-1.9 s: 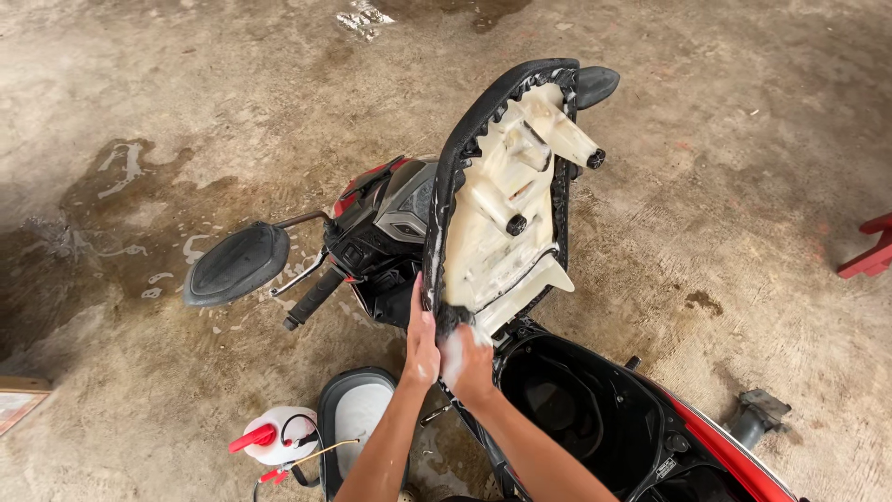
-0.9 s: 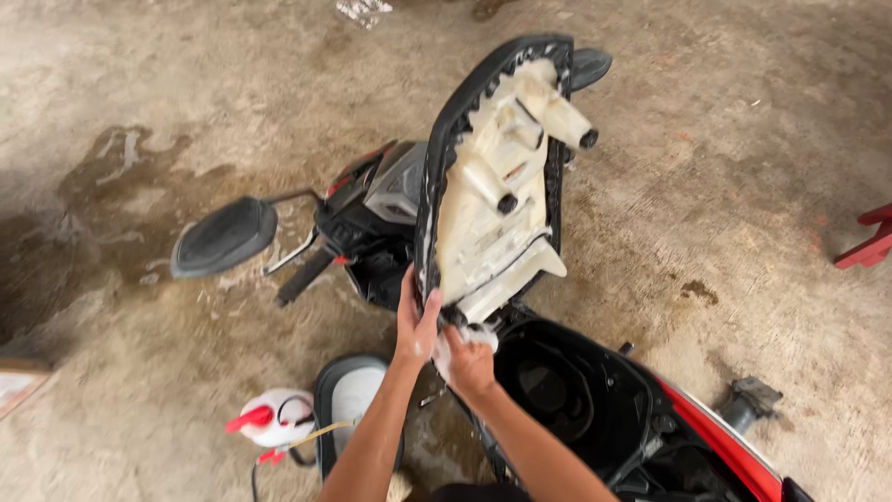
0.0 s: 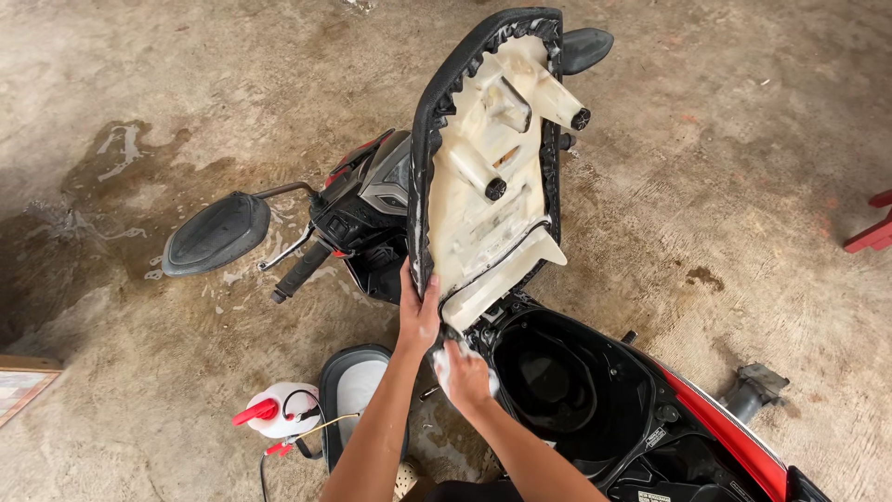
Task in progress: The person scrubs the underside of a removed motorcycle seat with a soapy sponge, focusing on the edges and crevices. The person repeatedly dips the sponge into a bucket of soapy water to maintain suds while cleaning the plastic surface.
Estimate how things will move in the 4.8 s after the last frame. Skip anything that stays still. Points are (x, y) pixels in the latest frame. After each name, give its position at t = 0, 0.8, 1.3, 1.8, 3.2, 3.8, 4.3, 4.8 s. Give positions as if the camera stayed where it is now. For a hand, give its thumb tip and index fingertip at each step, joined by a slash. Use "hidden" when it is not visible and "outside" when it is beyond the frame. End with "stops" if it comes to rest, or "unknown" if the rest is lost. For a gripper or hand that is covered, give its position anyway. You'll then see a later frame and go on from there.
dark soapy sponge: (452, 344) (453, 308) (457, 333) (457, 320) (478, 358) (469, 354) (463, 366) (473, 358)
motorcycle seat with cream underside: (488, 165) (495, 162) (488, 161) (489, 162) (485, 147) (488, 145) (478, 148) (473, 147)
left hand: (435, 276)/(420, 253) (440, 280)/(428, 261) (439, 320)/(426, 311) (436, 311)/(404, 282) (429, 254)/(415, 241) (431, 258)/(416, 244) stops
right hand: (440, 365)/(447, 346) (435, 333)/(442, 311) (449, 358)/(446, 344) (447, 343)/(453, 323) (456, 307)/(464, 307) (466, 318)/(469, 310) (458, 311)/(465, 310) (461, 301)/(456, 310)

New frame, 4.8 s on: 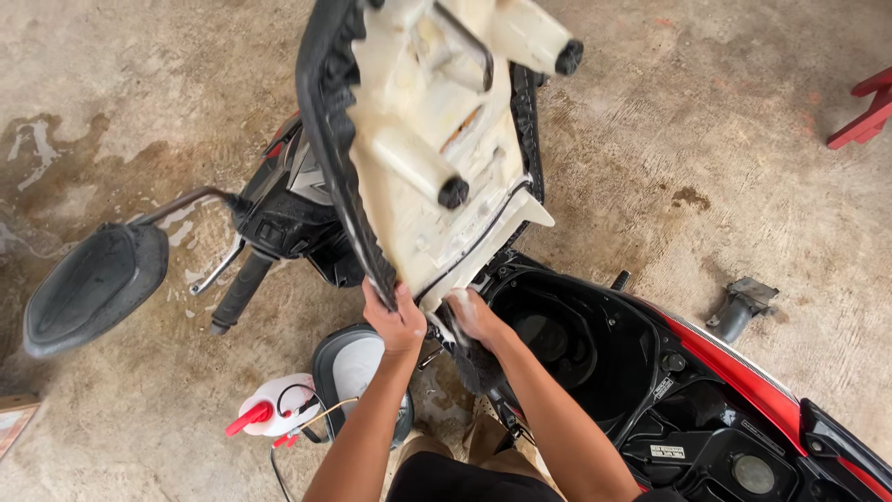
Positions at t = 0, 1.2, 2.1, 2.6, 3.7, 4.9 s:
dark soapy sponge: (471, 356) (465, 348) (476, 344) (479, 346) (461, 365) (460, 314)
right hand: (449, 297)/(445, 306) (447, 301)/(453, 291) (455, 314)/(449, 291) (448, 301)/(441, 300) (443, 296)/(451, 294) (474, 275)/(464, 274)

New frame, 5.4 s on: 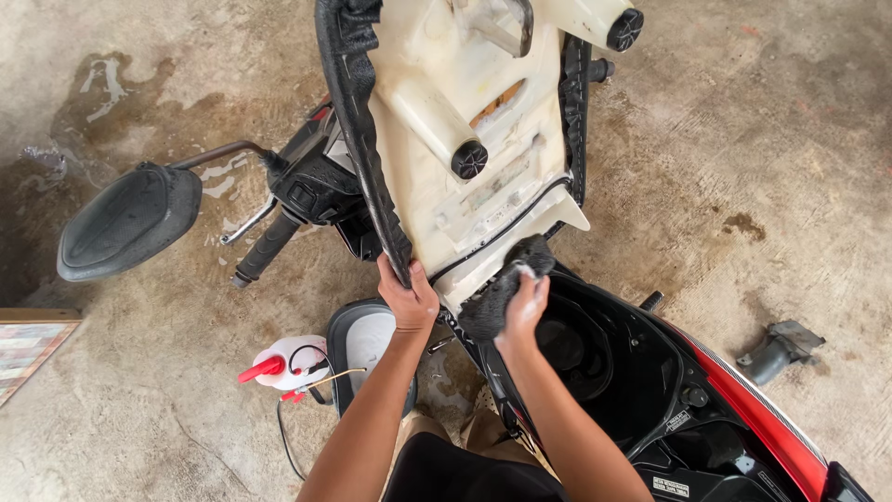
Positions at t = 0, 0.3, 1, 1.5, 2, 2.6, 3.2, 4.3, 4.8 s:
dark soapy sponge: (502, 289) (507, 262) (490, 276) (470, 295) (466, 303) (548, 250) (545, 262) (531, 250) (522, 251)
motorcycle seat with cream underside: (467, 106) (458, 103) (458, 108) (447, 103) (458, 97) (478, 94) (473, 90) (475, 94) (464, 100)
right hand: (524, 273)/(519, 267) (535, 230)/(548, 229) (527, 223)/(520, 220) (479, 262)/(499, 250) (459, 301)/(476, 278) (574, 237)/(566, 224) (567, 241)/(537, 226) (550, 221)/(547, 207) (550, 239)/(546, 234)

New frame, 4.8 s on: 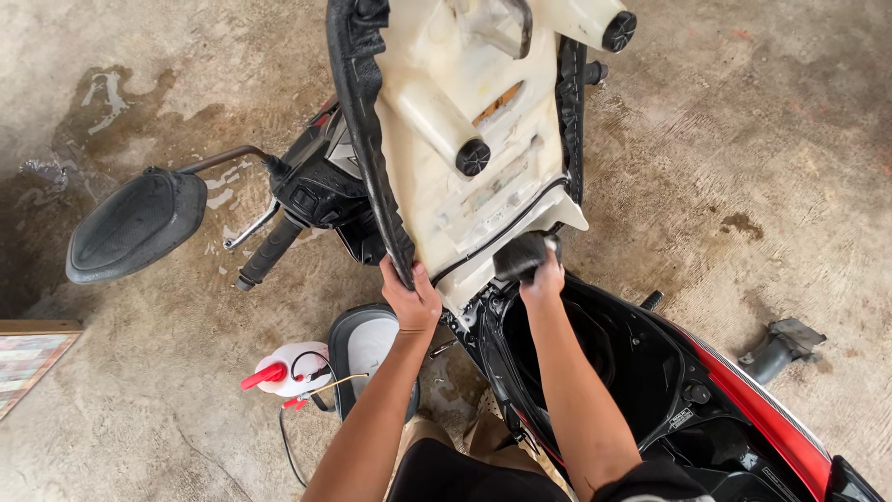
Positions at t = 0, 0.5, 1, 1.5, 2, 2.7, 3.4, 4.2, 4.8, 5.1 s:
dark soapy sponge: (524, 255) (564, 236) (562, 236) (557, 222) (563, 210) (566, 233) (536, 246) (555, 219) (550, 223) (525, 235)
motorcycle seat with cream underside: (468, 106) (447, 109) (445, 110) (441, 112) (460, 101) (423, 108) (425, 104) (432, 101) (429, 101) (404, 107)
left hand: (419, 262)/(400, 246) (415, 260)/(402, 251) (414, 261)/(403, 255) (416, 263)/(402, 258) (419, 266)/(388, 254) (519, 235)/(532, 215) (518, 232)/(519, 227) (518, 230)/(519, 227) (521, 231)/(521, 228) (534, 228)/(528, 225)
right hand: (551, 243)/(548, 238) (584, 233)/(614, 218) (558, 226)/(593, 213) (557, 214)/(584, 190) (556, 208)/(587, 195) (592, 216)/(588, 209) (541, 251)/(526, 242) (553, 210)/(550, 205) (550, 221)/(558, 213) (531, 226)/(526, 218)

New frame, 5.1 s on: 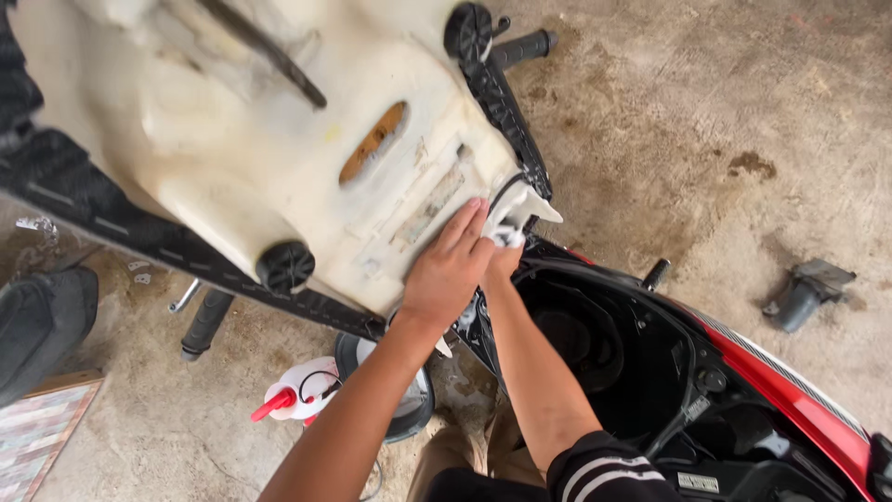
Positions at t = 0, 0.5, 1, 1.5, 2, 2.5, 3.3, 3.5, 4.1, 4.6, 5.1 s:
dark soapy sponge: (505, 231) (487, 270) (469, 298) (451, 324) (477, 287) (501, 255) (512, 224) (486, 267) (473, 301) (457, 341) (513, 258)
motorcycle seat with cream underside: (309, 137) (295, 134) (320, 150) (286, 141) (300, 142) (287, 147) (280, 133) (290, 145) (284, 151) (316, 151) (307, 147)
right hand: (509, 222)/(504, 212) (479, 257)/(472, 248) (447, 262)/(463, 243) (443, 284)/(447, 266) (443, 271)/(457, 247) (476, 254)/(507, 249) (494, 218)/(518, 216) (458, 261)/(486, 248) (436, 289)/(460, 263) (429, 323)/(437, 300) (480, 263)/(503, 243)

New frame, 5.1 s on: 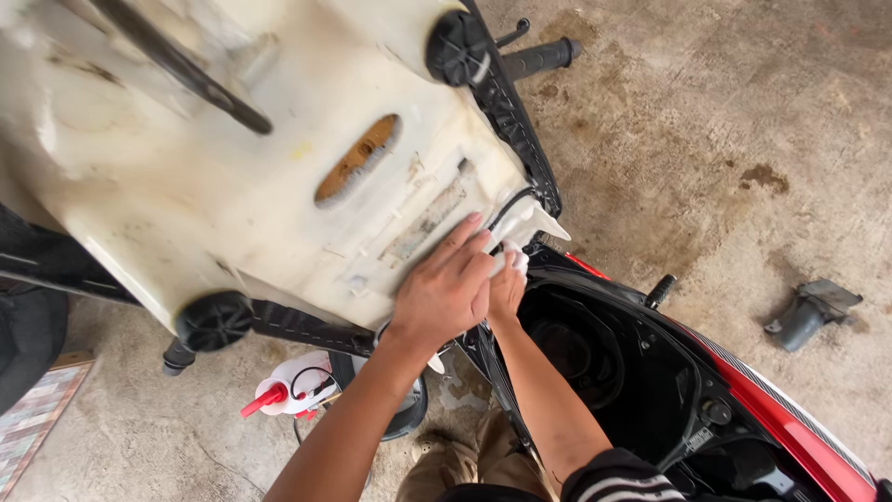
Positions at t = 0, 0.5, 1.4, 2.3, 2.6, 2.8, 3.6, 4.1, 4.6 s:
dark soapy sponge: (510, 259) (459, 345) (586, 242) (559, 231) (559, 229) (558, 230) (575, 252) (541, 252) (547, 251)
motorcycle seat with cream underside: (284, 153) (302, 138) (316, 144) (289, 146) (308, 153) (303, 165) (251, 173) (230, 176) (241, 181)
left hand: (478, 262)/(477, 264) (478, 258)/(478, 260) (486, 262)/(483, 267) (477, 264)/(480, 265) (481, 263)/(482, 262) (502, 270)/(502, 258) (543, 214)/(540, 217) stops
right hand: (476, 265)/(500, 244) (455, 305)/(461, 282) (585, 243)/(587, 245) (554, 234)/(576, 201) (565, 219)/(580, 200) (564, 218)/(580, 199) (587, 241)/(575, 219) (521, 239)/(548, 226) (559, 237)/(567, 224)

